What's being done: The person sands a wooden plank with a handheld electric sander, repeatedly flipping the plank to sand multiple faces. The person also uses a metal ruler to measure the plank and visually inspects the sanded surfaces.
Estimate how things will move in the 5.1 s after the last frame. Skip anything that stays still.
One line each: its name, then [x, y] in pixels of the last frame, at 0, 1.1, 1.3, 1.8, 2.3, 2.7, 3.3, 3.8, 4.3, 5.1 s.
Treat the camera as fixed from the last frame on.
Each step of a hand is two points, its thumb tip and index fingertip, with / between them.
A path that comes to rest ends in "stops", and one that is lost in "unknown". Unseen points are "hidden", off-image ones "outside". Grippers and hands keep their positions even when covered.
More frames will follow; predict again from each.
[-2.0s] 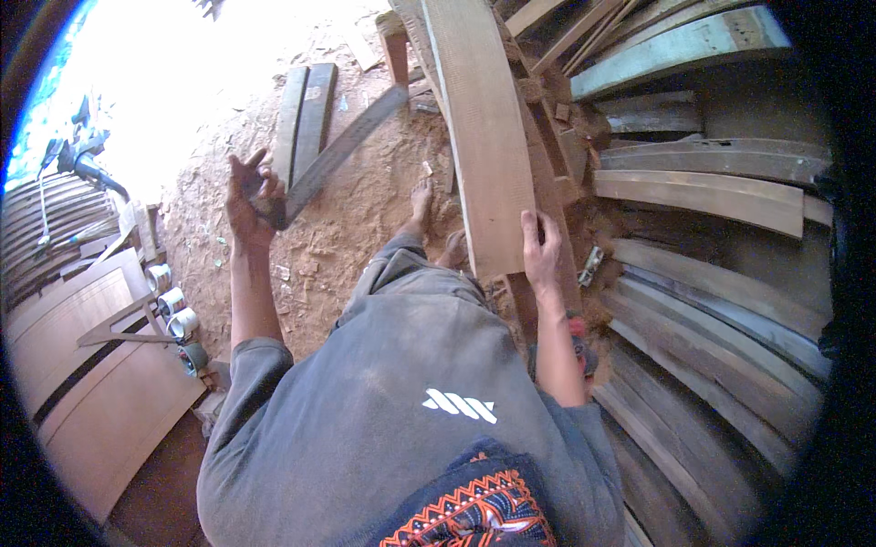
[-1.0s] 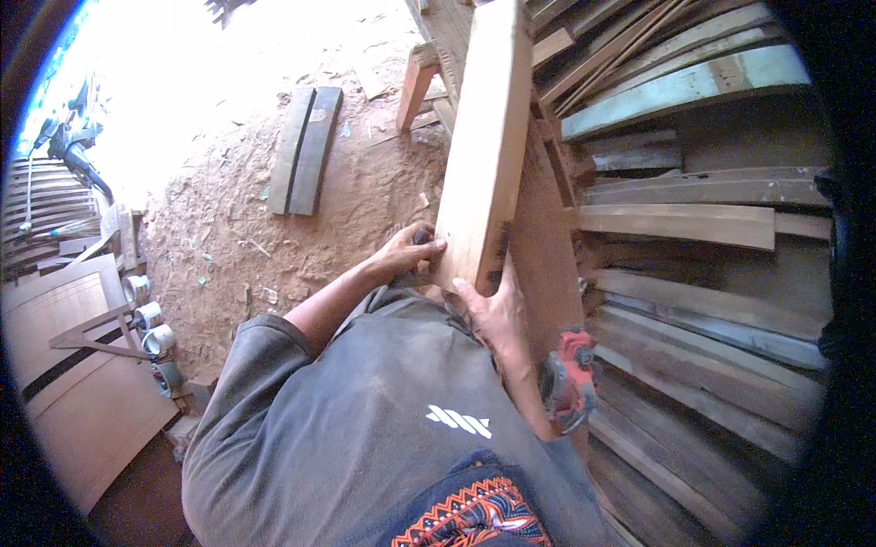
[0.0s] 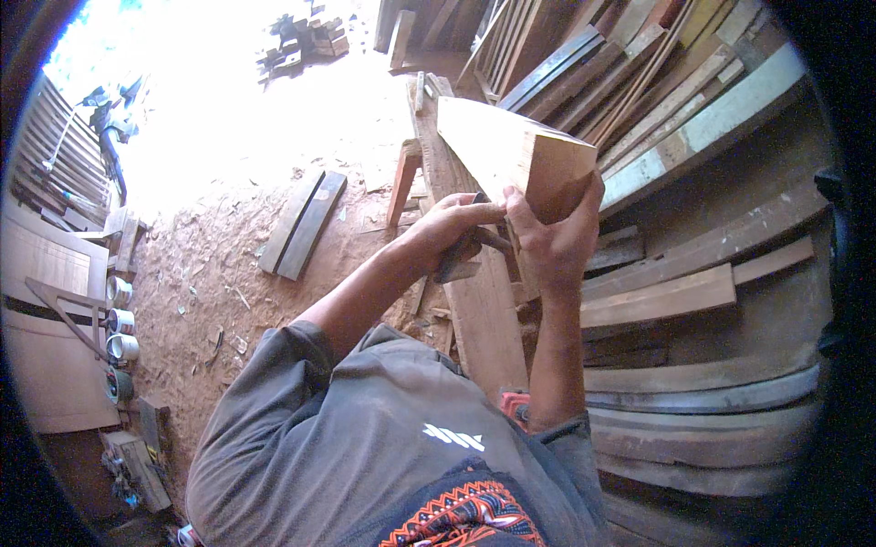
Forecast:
thick pale wooden plank: [506, 153] [474, 216] [471, 199] stops
metal try square ruler: [465, 254] [308, 367] [316, 355] [302, 278] [496, 234] [496, 237] [349, 220] [327, 237] [327, 250] [411, 199]
red electric planer/sander: [516, 409] [516, 409] [516, 409] [516, 409] [519, 426] [528, 410] [454, 205] [476, 226] [471, 153] [484, 243]
left hand: [502, 208]/[502, 217] [312, 349]/[317, 355] [320, 356]/[324, 354] [311, 299]/[310, 293] [459, 255]/[461, 246] [456, 255]/[458, 249] [347, 261]/[344, 257] [327, 267]/[323, 263] [333, 268]/[330, 268] [432, 201]/[423, 212]
right hand: [514, 189]/[574, 159] [469, 341]/[515, 332] [468, 306]/[517, 297] [527, 382]/[553, 375] [524, 450]/[525, 450] [536, 436]/[514, 442] [512, 230]/[504, 263] [525, 282]/[525, 300] [505, 133]/[504, 166] [530, 300]/[521, 327]

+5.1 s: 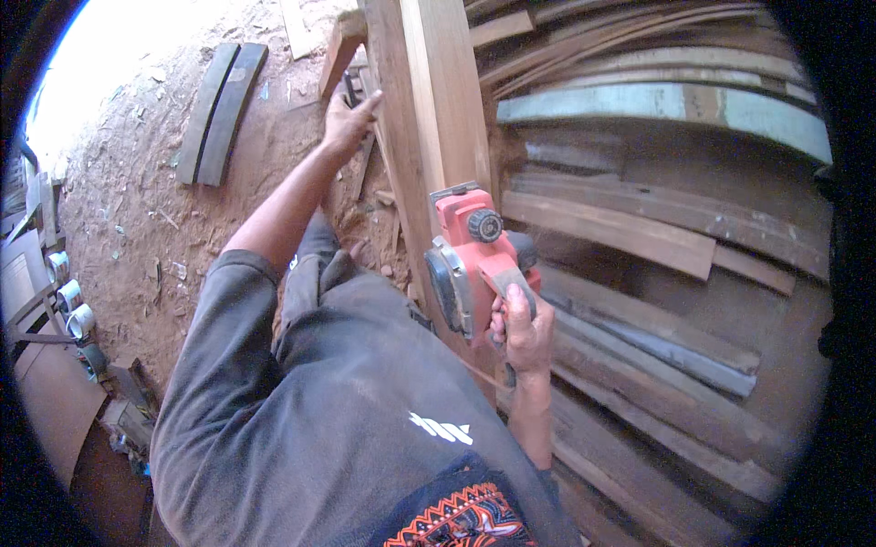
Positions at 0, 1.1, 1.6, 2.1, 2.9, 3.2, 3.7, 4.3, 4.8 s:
metal try square ruler: [349, 90] [364, 91] [365, 73] [369, 86] [367, 94] [366, 94] [368, 78] [374, 89] [370, 101]
red electric planer/sander: [476, 265] outside [500, 316] [503, 120] outside outside [483, 292] [445, 111] outside
left hand: [379, 93]/[366, 105] [397, 110]/[376, 109] [387, 83]/[371, 88] [387, 95]/[375, 102] [394, 112]/[372, 121] [395, 106]/[372, 111] [389, 83]/[377, 90] [393, 93]/[379, 102] [399, 111]/[377, 119]
right hand: [514, 284]/[497, 310] [482, 9]/[471, 54] [510, 350]/[497, 368] [526, 210]/[510, 240] outside outside/[476, 15] [512, 329]/[494, 344] [512, 196]/[496, 229] outside/[469, 22]

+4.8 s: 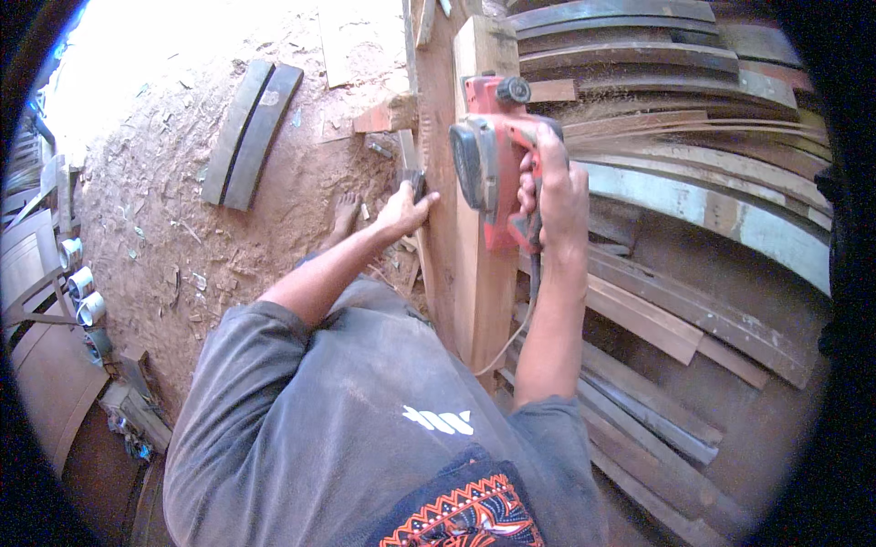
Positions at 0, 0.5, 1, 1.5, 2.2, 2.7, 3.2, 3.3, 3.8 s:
thick pale wooden plank: [485, 267] [485, 267] [485, 267] [485, 267] [485, 267] [504, 318] [573, 353] [588, 332] [588, 312]
metal try square ruler: [409, 178] [412, 182] [407, 160] [352, 239] [356, 264] [414, 282] [502, 313] stops
red electric planer/sander: [495, 159] [493, 59] [520, 408] [487, 455] [479, 438] [478, 456] stops
left hand: [436, 196]/[413, 194] [437, 199]/[412, 202] [428, 173]/[417, 179] [370, 232]/[363, 242] [382, 262]/[372, 279] [440, 296]/[435, 287] [530, 350]/[524, 318] [545, 353]/[537, 318] [539, 346]/[528, 310]
right hand: [545, 128]/[526, 168] [530, 12]/[508, 41] [521, 334]/[502, 350] [487, 439]/[474, 443] [478, 426]/[471, 429] [457, 333]/[512, 306] [542, 412]/[633, 382] [564, 411]/[647, 371] [558, 412]/[650, 364]

